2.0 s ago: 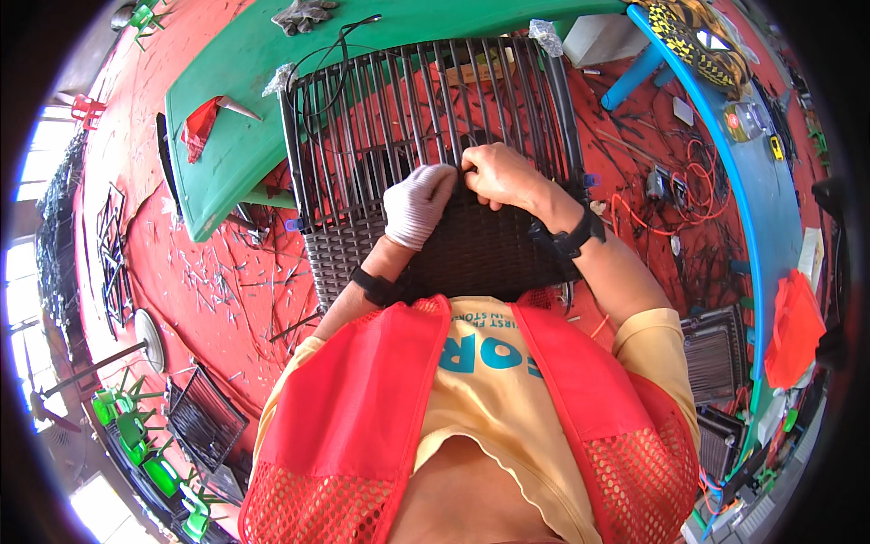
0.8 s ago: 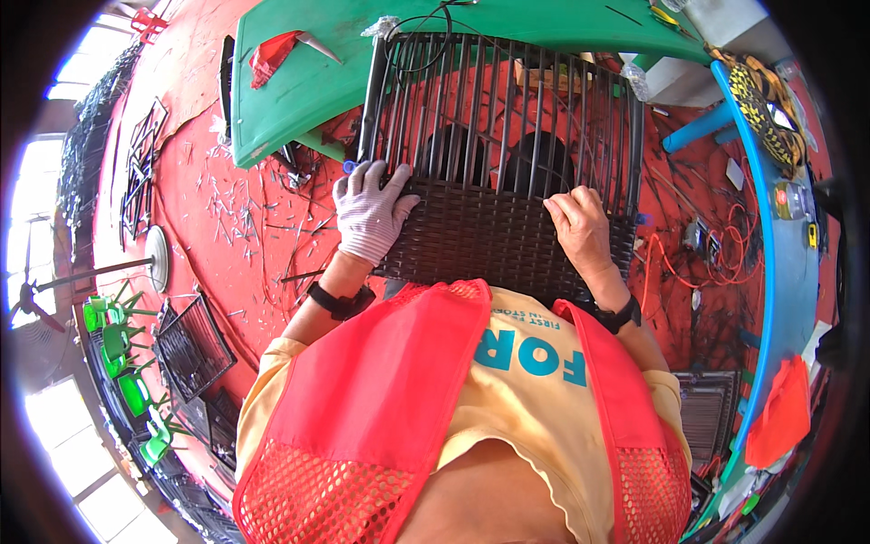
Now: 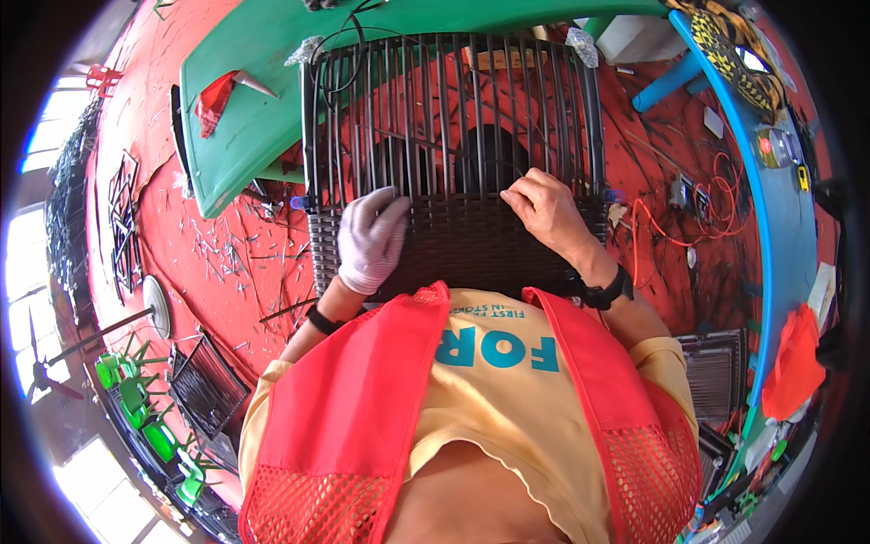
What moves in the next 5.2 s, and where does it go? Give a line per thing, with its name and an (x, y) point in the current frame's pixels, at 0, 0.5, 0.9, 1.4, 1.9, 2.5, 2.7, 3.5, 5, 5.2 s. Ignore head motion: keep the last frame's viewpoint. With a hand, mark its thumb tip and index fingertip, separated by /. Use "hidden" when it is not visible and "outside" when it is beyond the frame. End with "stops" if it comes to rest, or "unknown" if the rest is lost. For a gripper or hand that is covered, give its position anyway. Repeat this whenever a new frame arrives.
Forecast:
dark woven rattan chair frame: (455, 174) (472, 162) (468, 163) (440, 165) (436, 167) (398, 162) (398, 161) (396, 159) (407, 154) (412, 154)
long dark rattan strip: (476, 196) (518, 199) (618, 153) (510, 146) (508, 140) (429, 129) (437, 132) (429, 62) (535, 70) (495, 89)
left hand: (401, 218)/(404, 199) (507, 206)/(511, 193) (502, 202)/(500, 196) (475, 179)/(472, 175) (468, 184)/(466, 178) (422, 156)/(421, 152) (422, 150)/(421, 147) (433, 157)/(436, 151) (462, 160)/(462, 153) (453, 144)/(454, 140)
right hand: (505, 194)/(516, 198) (522, 209)/(534, 202) (690, 122)/(697, 120) (592, 177)/(603, 153) (579, 182)/(585, 181) (490, 164)/(489, 155) (450, 149)/(448, 156) (461, 152)/(463, 156) unknown

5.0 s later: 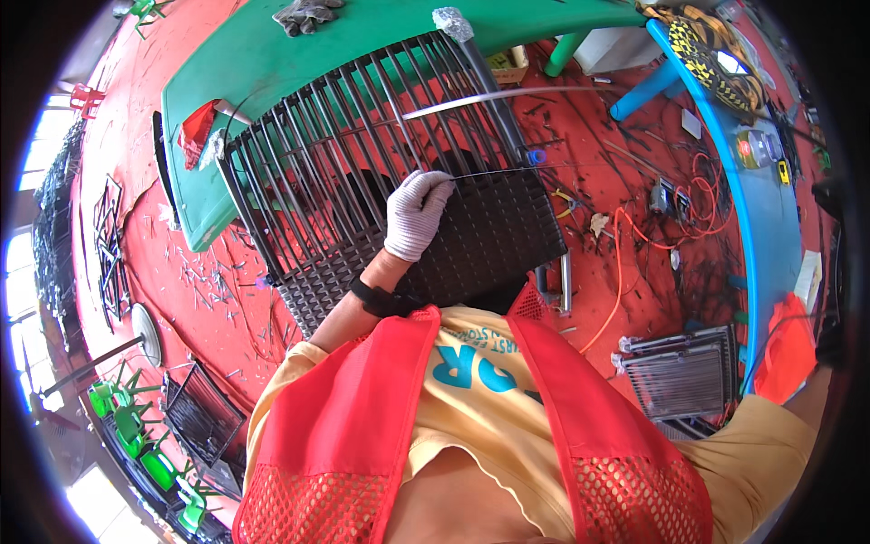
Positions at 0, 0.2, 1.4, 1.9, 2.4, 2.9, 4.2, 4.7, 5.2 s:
long dark rattan strip: (517, 92) (477, 114) (411, 106) (438, 112) (444, 112) (469, 103) (523, 165) (603, 169) (494, 170)
left hand: (446, 187)/(446, 180) (436, 171)/(438, 167) (459, 174)/(455, 167) (454, 170)/(453, 161) (469, 153)/(466, 149) (479, 152)/(472, 150) (499, 172)/(501, 165) (498, 192)/(508, 183) (503, 198)/(507, 190)

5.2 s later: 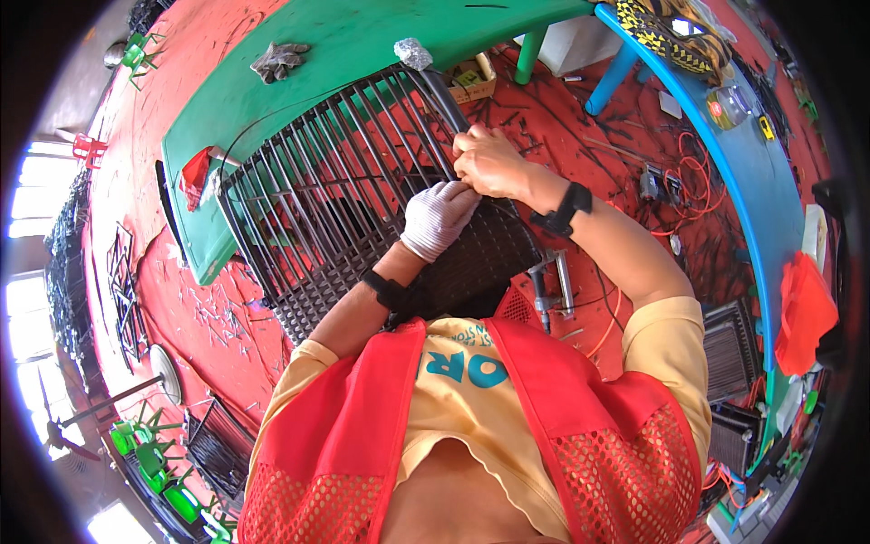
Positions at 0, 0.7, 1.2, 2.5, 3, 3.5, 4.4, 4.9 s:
dark woven rattan chair frame: (374, 204) (380, 200) (379, 205) (389, 198) (392, 198) (392, 196) (394, 195) (368, 208)
long dark rattan strip: (462, 180) (525, 192) (465, 183) (481, 165) (486, 166) (487, 167) (491, 172) (467, 183)
left hand: (474, 204)/(476, 196) (473, 203)/(476, 195) (473, 207)/(476, 198) (475, 170)/(475, 171) (424, 162)/(433, 153) (475, 180)/(478, 169) (475, 186)/(473, 178) (428, 206)/(444, 195)
right hand: (466, 175)/(469, 172) (803, 297)/(808, 290) (460, 179)/(465, 174) (484, 164)/(487, 161) (488, 165)/(502, 167) (489, 166)/(513, 166) (496, 170)/(496, 180) (472, 188)/(469, 198)

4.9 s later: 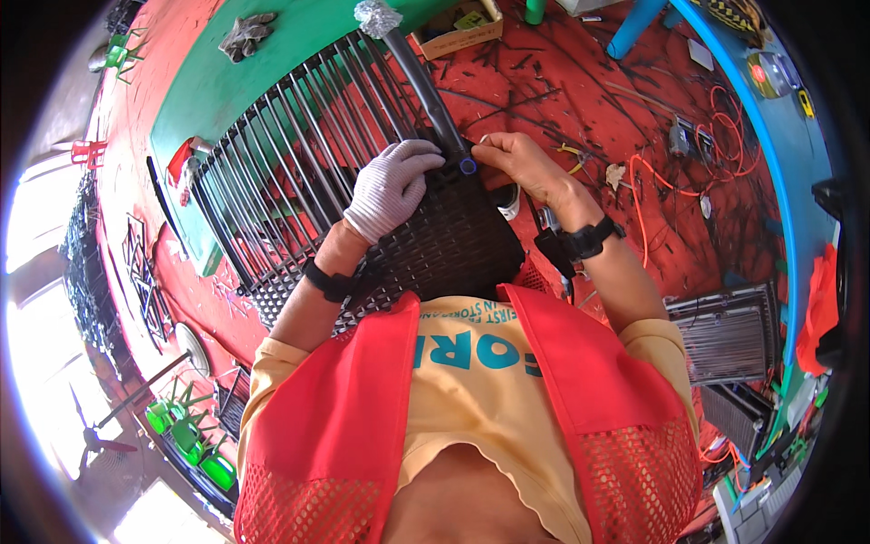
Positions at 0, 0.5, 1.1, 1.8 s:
dark woven rattan chair frame: (353, 184) (350, 192) (354, 215) (347, 203)
long dark rattan strip: (465, 146) (468, 149) (482, 149) (467, 150)
left hand: (419, 176)/(438, 162) (428, 175)/(445, 161) outside (427, 158)/(432, 144)
right hand: (473, 150)/(470, 161) (477, 148)/(478, 156) (488, 143)/(481, 144) (481, 144)/(479, 154)

